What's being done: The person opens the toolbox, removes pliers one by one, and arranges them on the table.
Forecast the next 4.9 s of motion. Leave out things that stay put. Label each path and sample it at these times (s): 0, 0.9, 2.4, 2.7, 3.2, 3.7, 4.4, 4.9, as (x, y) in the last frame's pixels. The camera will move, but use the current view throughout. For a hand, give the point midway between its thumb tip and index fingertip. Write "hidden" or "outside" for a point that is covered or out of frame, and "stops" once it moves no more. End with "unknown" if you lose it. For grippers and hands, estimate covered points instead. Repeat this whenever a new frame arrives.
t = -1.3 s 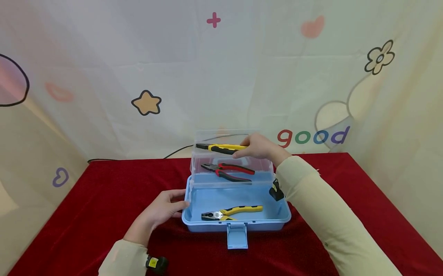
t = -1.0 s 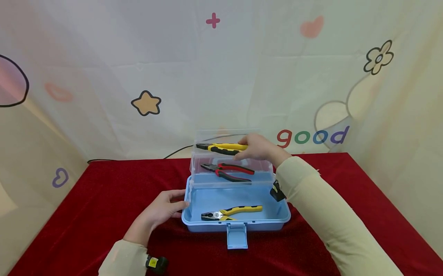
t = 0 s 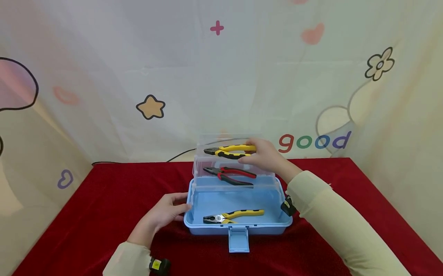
yellow and black pliers: (230, 152) (247, 152) (270, 161) (274, 162) (280, 165) (288, 167) (299, 171) (305, 174)
right hand: (241, 153) (259, 155) (281, 164) (285, 166) (290, 169) (299, 172) (310, 176) (316, 180)

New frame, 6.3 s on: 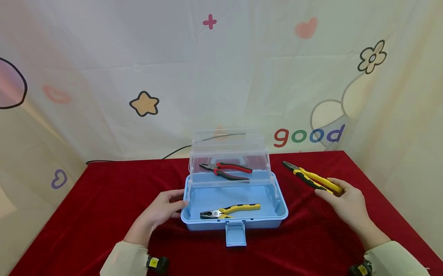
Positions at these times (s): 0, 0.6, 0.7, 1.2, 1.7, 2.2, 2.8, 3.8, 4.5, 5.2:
yellow and black pliers: (310, 177) (313, 182) (313, 183) (313, 184) (312, 184) (310, 185) (305, 191) (302, 193) stops
right hand: (317, 181) (319, 184) (319, 185) (318, 186) (316, 187) (313, 190) (312, 200) (305, 211) (305, 209) (303, 203)

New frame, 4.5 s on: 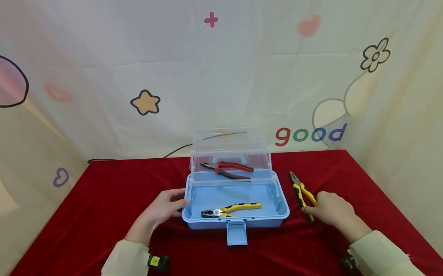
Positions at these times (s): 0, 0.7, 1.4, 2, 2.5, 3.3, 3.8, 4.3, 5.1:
right hand: (307, 208) (305, 203) (303, 191) (298, 186) (292, 183) (278, 176) (266, 172) (256, 170) (239, 167)

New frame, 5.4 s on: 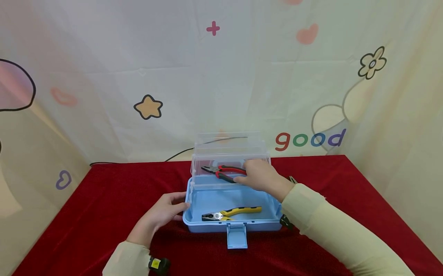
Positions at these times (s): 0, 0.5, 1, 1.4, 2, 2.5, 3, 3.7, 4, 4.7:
red and black pliers: (227, 172) (227, 172) (227, 174) (227, 174) (229, 176) (229, 177) (227, 177) (233, 177) (237, 178) (248, 178)
right hand: (239, 175) (238, 178) (239, 175) (241, 174) (242, 178) (242, 179) (240, 179) (243, 175) (248, 175) (260, 177)

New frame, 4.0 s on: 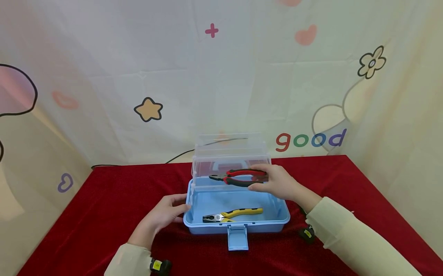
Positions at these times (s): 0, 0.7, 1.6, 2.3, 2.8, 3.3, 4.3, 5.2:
red and black pliers: (237, 179) (249, 179) (264, 182) (276, 185) (283, 186) (293, 185) (309, 187) (317, 188)
right hand: (248, 176) (261, 178) (275, 182) (287, 185) (294, 186) (303, 188) (317, 189) (324, 190)

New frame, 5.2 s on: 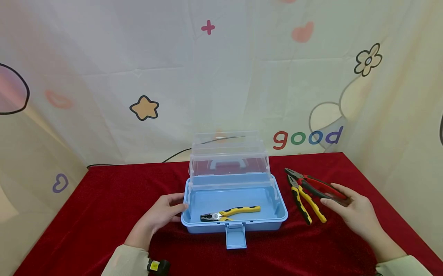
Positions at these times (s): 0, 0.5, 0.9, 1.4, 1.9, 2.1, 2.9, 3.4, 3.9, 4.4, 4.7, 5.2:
right hand: (321, 187) (324, 187) (325, 188) (326, 188) (324, 188) (324, 188) (323, 195) stops

